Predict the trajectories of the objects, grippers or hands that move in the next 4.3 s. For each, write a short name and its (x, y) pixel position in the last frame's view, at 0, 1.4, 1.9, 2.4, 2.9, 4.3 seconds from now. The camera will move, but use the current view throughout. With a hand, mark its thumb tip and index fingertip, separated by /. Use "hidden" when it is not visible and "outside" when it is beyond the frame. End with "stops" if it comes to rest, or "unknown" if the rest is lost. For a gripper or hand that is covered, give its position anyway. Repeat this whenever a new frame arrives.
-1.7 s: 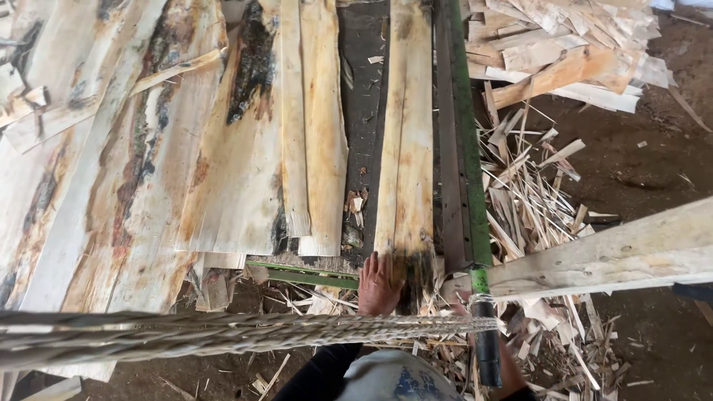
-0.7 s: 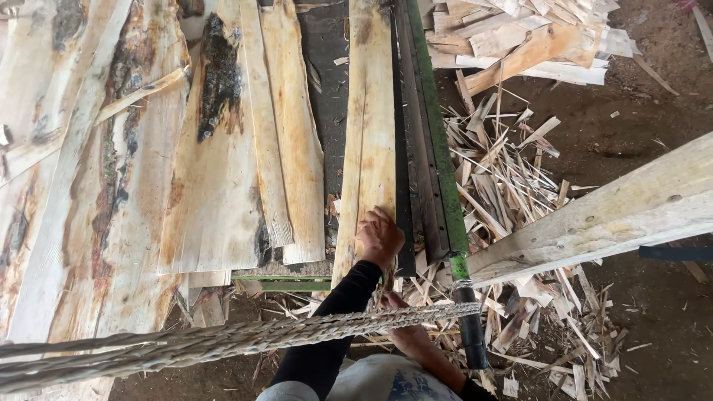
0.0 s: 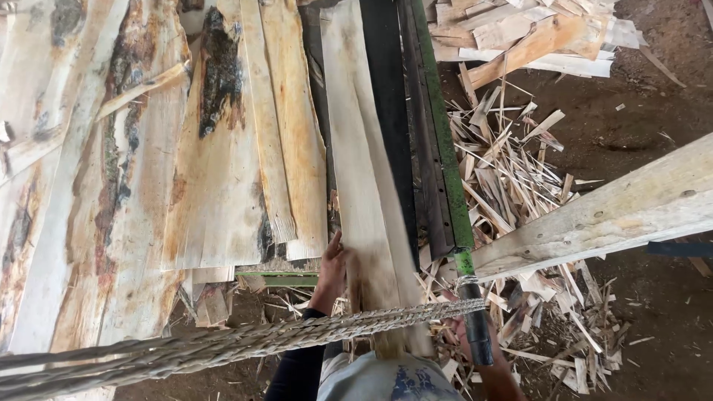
layered yellowish veneer strips with dark stained end: (365, 178) (387, 180) (392, 188) (404, 187) (411, 194) (367, 184)
left hand: (351, 249)/(338, 232) (385, 282)/(374, 273) (385, 257)/(374, 234) (401, 262)/(381, 233) (399, 261)/(386, 240) (371, 280)/(344, 255)
right hand: (458, 307)/(457, 294) (460, 310)/(467, 273) (457, 312)/(465, 279) (464, 312)/(470, 275) (463, 310)/(468, 274) (431, 334)/(445, 347)

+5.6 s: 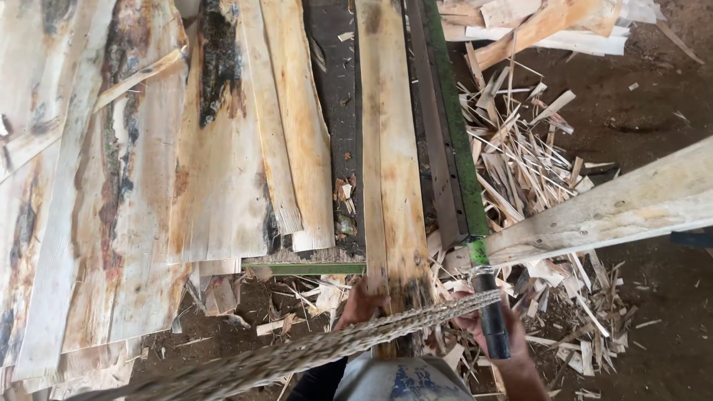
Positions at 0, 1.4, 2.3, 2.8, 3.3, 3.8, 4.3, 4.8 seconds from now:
green cutter blade lever with black handle: (457, 139) (445, 132) (443, 139) (444, 150) (445, 160) (447, 172) (458, 176) (434, 144)
layered yellowish veneer strips with dark stained end: (392, 156) (399, 111) (403, 135) (408, 149) (402, 152) (408, 164) (383, 162) (380, 153)
left hand: (374, 285)/(380, 283) (390, 265)/(385, 249) (398, 259)/(391, 249) (408, 253)/(403, 240) (400, 240)/(395, 231) (406, 232)/(399, 224) (367, 236)/(359, 216) (396, 226)/(374, 207)
right hand: (506, 310)/(472, 283) (455, 311)/(465, 261) (447, 320)/(465, 276) (453, 310)/(468, 274) (453, 306)/(463, 271) (461, 302)/(471, 273) (456, 300)/(473, 269) (443, 260)/(435, 262)

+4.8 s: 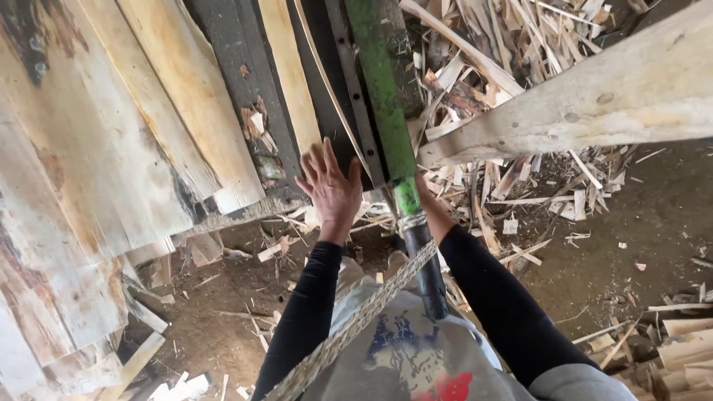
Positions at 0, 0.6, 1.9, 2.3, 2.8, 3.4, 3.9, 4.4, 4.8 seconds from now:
green cutter blade lever with black handle: (381, 95) (381, 95) (381, 95) (381, 95) (381, 95) (381, 95) (413, 48) (415, 53) (443, 36)
layered yellowish veneer strips with dark stained end: (292, 72) (278, 21) (225, 82) stops
narrow yellowish veneer strip: hidden hidden (458, 93) (468, 29) outside (72, 202) (140, 204) (153, 159) (173, 155)
left hand: (352, 157)/(321, 136) (356, 156)/(315, 133) (398, 105)/(372, 63) (469, 74)/(424, 53) outside (74, 199)/(63, 188) (150, 192)/(148, 192) (230, 134)/(227, 133) (247, 127)/(245, 126)
right hand: (425, 169)/(416, 170) (429, 173)/(414, 185) (509, 220)/(519, 208) (536, 244)/(551, 227) (507, 244)/(517, 224) (465, 250)/(480, 205) (442, 261)/(441, 228) (427, 250)/(435, 221) (458, 265)/(463, 248)

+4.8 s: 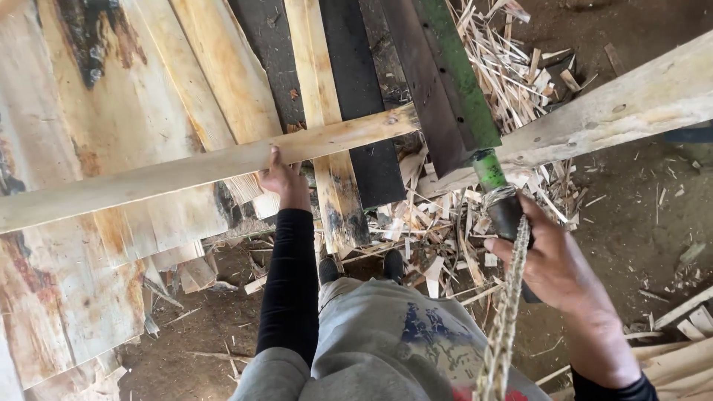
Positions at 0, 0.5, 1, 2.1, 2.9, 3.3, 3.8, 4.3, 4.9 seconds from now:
green cutter blade lever with black handle: (459, 72) (411, 86) (419, 59) (430, 63) (418, 82) (427, 87) (425, 64) (424, 41) (435, 66)
narrow yellowish veneer strip: (200, 169) (163, 167) (234, 128) (226, 220) (123, 143) (154, 137) (113, 171) (63, 152) (139, 130)
narrow pale veneer strip: (195, 80) (195, 80) (195, 80) (195, 80) (195, 80) (195, 80) (195, 80) (195, 80) (173, 77)
left hand: (274, 148)/(270, 149) (259, 146)/(250, 147) (239, 198)/(243, 211) (213, 251)/(221, 243) (120, 151)/(115, 145) (135, 147)/(135, 144) (102, 184)/(104, 178) outside (252, 166)/(220, 157)
right hand: (490, 242)/(491, 230) (444, 240)/(451, 217) (447, 239)/(465, 211) (453, 241)/(468, 219) (454, 237)/(456, 228) (461, 245)/(475, 220) (456, 236)/(463, 228) (463, 222)/(473, 217) (463, 223)/(477, 208)

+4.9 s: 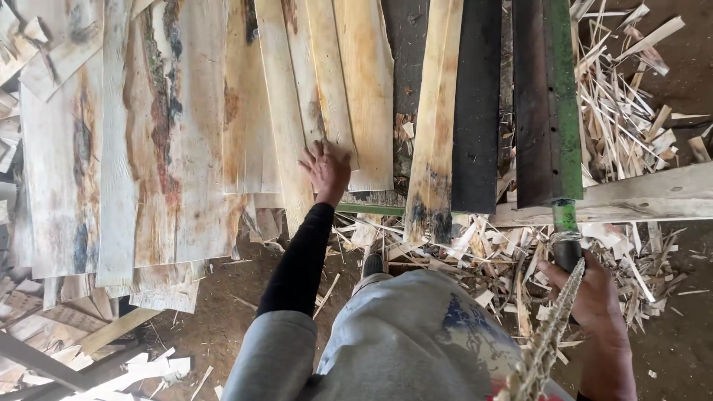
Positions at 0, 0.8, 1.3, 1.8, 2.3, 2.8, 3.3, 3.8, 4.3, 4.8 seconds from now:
green cutter blade lever with black handle: (560, 106) (556, 93) (561, 101) (556, 96) (557, 79) (560, 102) (553, 99) (557, 95) stops
layered yellowish veneer strips with dark stained end: (438, 89) (438, 89) (438, 89) (438, 89) (438, 89) (438, 89) (452, 86) (482, 96) (487, 111) (497, 94)
narrow pale veneer strip: (328, 61) (323, 34) (361, 57) (366, 61) (345, 47) (288, 79) (301, 89) stops
left hand: (347, 153)/(322, 138) (308, 130)/(335, 119) (355, 145)/(355, 138) (364, 163)/(367, 153) (347, 165)/(348, 160) (281, 226)/(269, 212) (409, 216)/(409, 215) (422, 226)/(424, 221) (437, 241)/(441, 236) (454, 249)/(456, 251)
right hand: (542, 266)/(559, 256) (535, 265)/(550, 263) (537, 268)/(557, 259) (532, 266)/(545, 261) (529, 264)/(542, 262) (531, 268)/(541, 273) (521, 269)/(532, 259) (560, 269)/(528, 247) (467, 239)/(463, 233) (452, 229)/(471, 218)

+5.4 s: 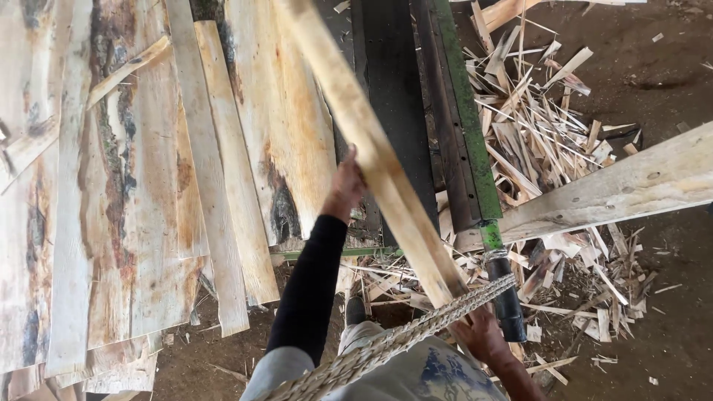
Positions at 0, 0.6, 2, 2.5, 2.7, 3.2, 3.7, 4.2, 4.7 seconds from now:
green cutter blade lever with black handle: (469, 123) (469, 123) (482, 143) (471, 151) (476, 156) (483, 153) (470, 153) (458, 162) (468, 149)
layered yellowish veneer strips with dark stained end: (377, 156) (234, 203) (371, 178) (407, 179) (413, 178) (403, 175) (402, 181) (395, 182) (358, 158)
left hand: (355, 147)/(372, 156) (216, 204)/(195, 196) (331, 193)/(334, 191) (368, 180)/(369, 179) (366, 183)/(367, 182) (380, 176)/(378, 179) (349, 182)/(352, 182) (364, 182)/(360, 181) (368, 176)/(360, 176)
right hand: (452, 323)/(458, 302) (489, 283)/(479, 265) (498, 303)/(500, 270) (478, 296)/(492, 266) (487, 297)/(496, 261) (498, 288)/(501, 267) (485, 289)/(492, 262) (461, 285)/(475, 263) (480, 293)/(489, 265)

